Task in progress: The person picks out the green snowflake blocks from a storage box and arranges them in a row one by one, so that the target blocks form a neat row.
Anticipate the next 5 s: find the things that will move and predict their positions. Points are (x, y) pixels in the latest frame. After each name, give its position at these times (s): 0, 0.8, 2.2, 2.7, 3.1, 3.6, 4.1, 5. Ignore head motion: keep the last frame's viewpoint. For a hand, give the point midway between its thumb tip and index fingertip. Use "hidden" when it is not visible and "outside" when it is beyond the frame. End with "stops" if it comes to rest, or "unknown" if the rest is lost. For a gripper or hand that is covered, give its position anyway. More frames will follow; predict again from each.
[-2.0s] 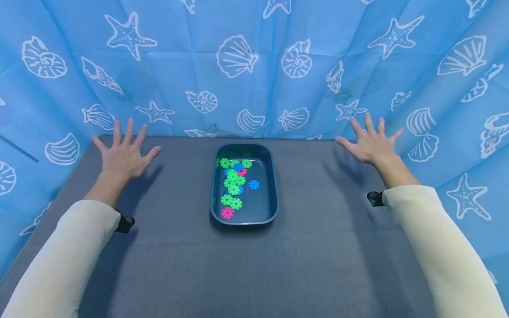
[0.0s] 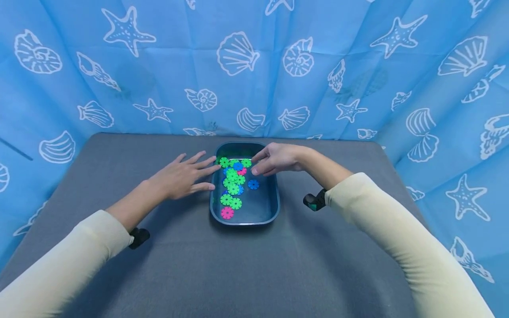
green snowflake block: (233, 189) (233, 189) (221, 202) (219, 214) (226, 214) (236, 214) (246, 214) (284, 166)
right hand: (256, 168) (242, 180) (226, 194) (223, 206) (225, 214) (227, 216) (247, 204) (293, 163)

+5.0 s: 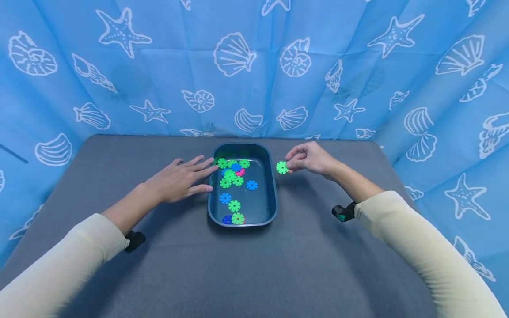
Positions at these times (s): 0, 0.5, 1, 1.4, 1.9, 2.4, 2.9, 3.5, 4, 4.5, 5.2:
right hand: (291, 163) (298, 166) (296, 171) (295, 169) (277, 154) (248, 183) (240, 205) (239, 212) (232, 214) (228, 219) (232, 214)

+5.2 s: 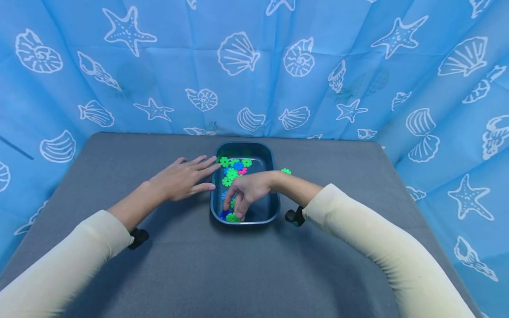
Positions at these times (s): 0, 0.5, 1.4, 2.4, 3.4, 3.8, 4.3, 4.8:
green snowflake block: (233, 217) (247, 206) (294, 174) stops
right hand: (235, 212) (249, 198) (303, 169) (308, 173) (281, 154) (260, 168) (248, 189) (239, 200)

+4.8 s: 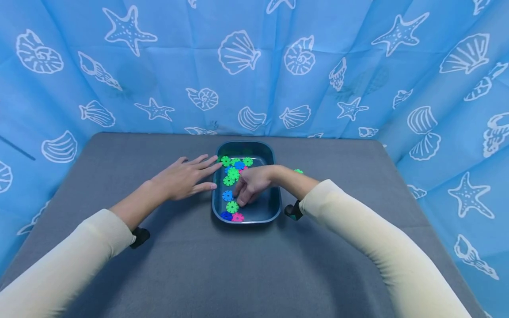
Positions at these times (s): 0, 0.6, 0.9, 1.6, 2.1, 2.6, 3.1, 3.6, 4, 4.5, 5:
green snowflake block: (232, 207) (224, 213) (224, 216) (225, 215) (232, 212) (249, 191) (282, 175) (301, 171) (311, 172) stops
right hand: (240, 199) (231, 207) (229, 211) (229, 216) (232, 206) (251, 184) (286, 166) (310, 166) (319, 169) (318, 170) (298, 150)

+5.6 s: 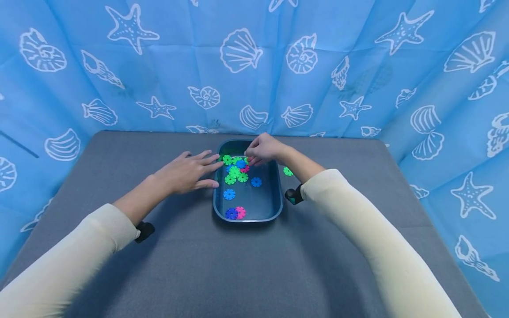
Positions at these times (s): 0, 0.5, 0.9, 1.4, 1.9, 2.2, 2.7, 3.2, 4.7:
green snowflake block: (234, 171) (234, 171) (226, 177) (223, 178) (225, 175) (226, 171) (251, 162) (292, 154) (321, 172)
right hand: (250, 153) (241, 165) (234, 171) (227, 176) (230, 173) (235, 169) (260, 161) (300, 151) (332, 170)

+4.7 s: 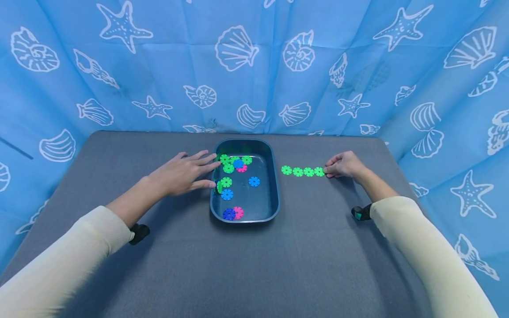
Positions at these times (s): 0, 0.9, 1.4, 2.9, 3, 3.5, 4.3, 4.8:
green snowflake block: (220, 187) (220, 187) (220, 187) (220, 188) (219, 188) (219, 188) (227, 182) (258, 167)
right hand: (330, 169) (318, 141) (284, 137) (221, 184) (221, 185) (221, 187) (233, 179) (267, 165)

